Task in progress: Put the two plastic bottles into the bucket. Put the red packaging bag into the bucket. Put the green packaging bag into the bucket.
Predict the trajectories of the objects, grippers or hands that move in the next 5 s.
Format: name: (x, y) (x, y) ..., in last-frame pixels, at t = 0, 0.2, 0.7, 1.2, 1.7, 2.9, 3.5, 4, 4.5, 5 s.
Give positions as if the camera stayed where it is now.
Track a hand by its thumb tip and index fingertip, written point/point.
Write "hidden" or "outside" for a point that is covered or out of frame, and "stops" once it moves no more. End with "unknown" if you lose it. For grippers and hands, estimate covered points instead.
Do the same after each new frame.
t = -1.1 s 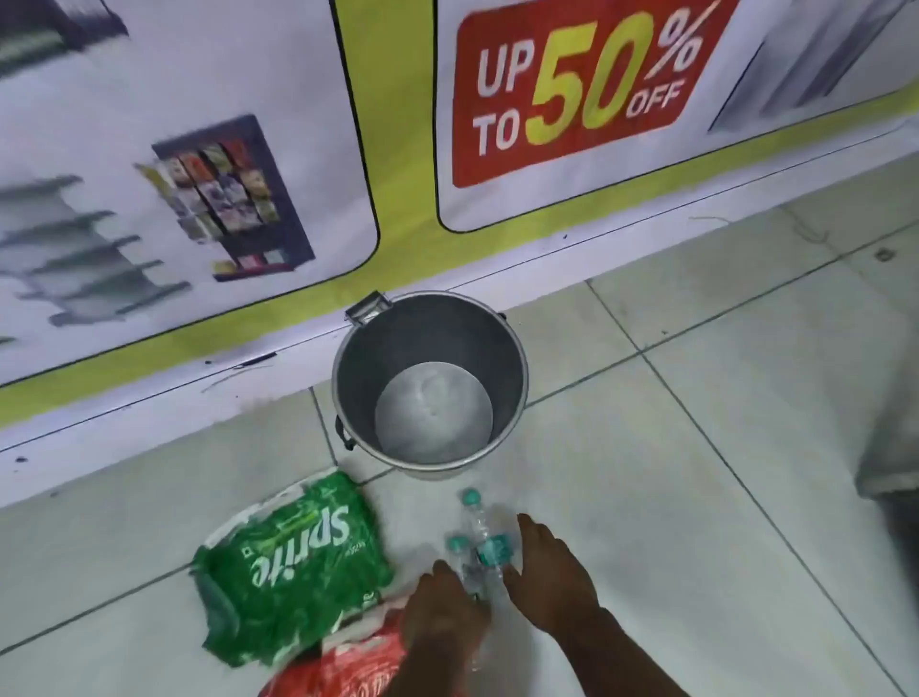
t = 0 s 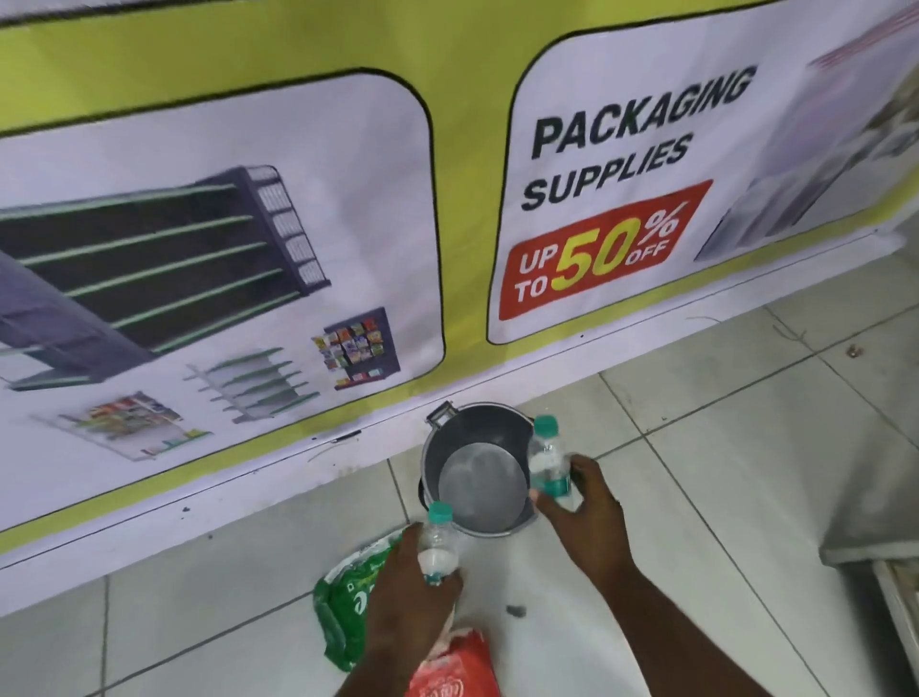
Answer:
clear plastic bottle with teal cap: (550, 466) (506, 438) (485, 504) (485, 504) (485, 504) hidden hidden hidden hidden hidden
clear plastic bottle with teal cap: (438, 552) (408, 554) (436, 484) (494, 472) (494, 472) hidden hidden hidden hidden hidden
red Coca-Cola packaging bag: (457, 673) (457, 673) (457, 673) (457, 673) (457, 673) (511, 494) (495, 451) stops
green Sprite packaging bag: (352, 601) (352, 601) (352, 601) (352, 601) (352, 601) (352, 601) (352, 601) (352, 601) (375, 605) (412, 596)
left hand: (466, 576)/(433, 531) (430, 582)/(403, 537) (461, 511)/(423, 482) (461, 492)/(405, 446) (380, 627)/(347, 574) (381, 520)/(353, 457) (356, 530)/(331, 474) (364, 567)/(346, 514) (370, 601)/(333, 568) (396, 571)/(405, 573)
right hand: (530, 501)/(558, 468) (506, 483)/(540, 433) (569, 491)/(596, 439) (575, 501)/(595, 446) (489, 648)/(487, 594) (549, 496)/(547, 467) (494, 525)/(458, 503) (451, 586)/(439, 560) (379, 625)/(417, 548) (411, 611)/(411, 581)

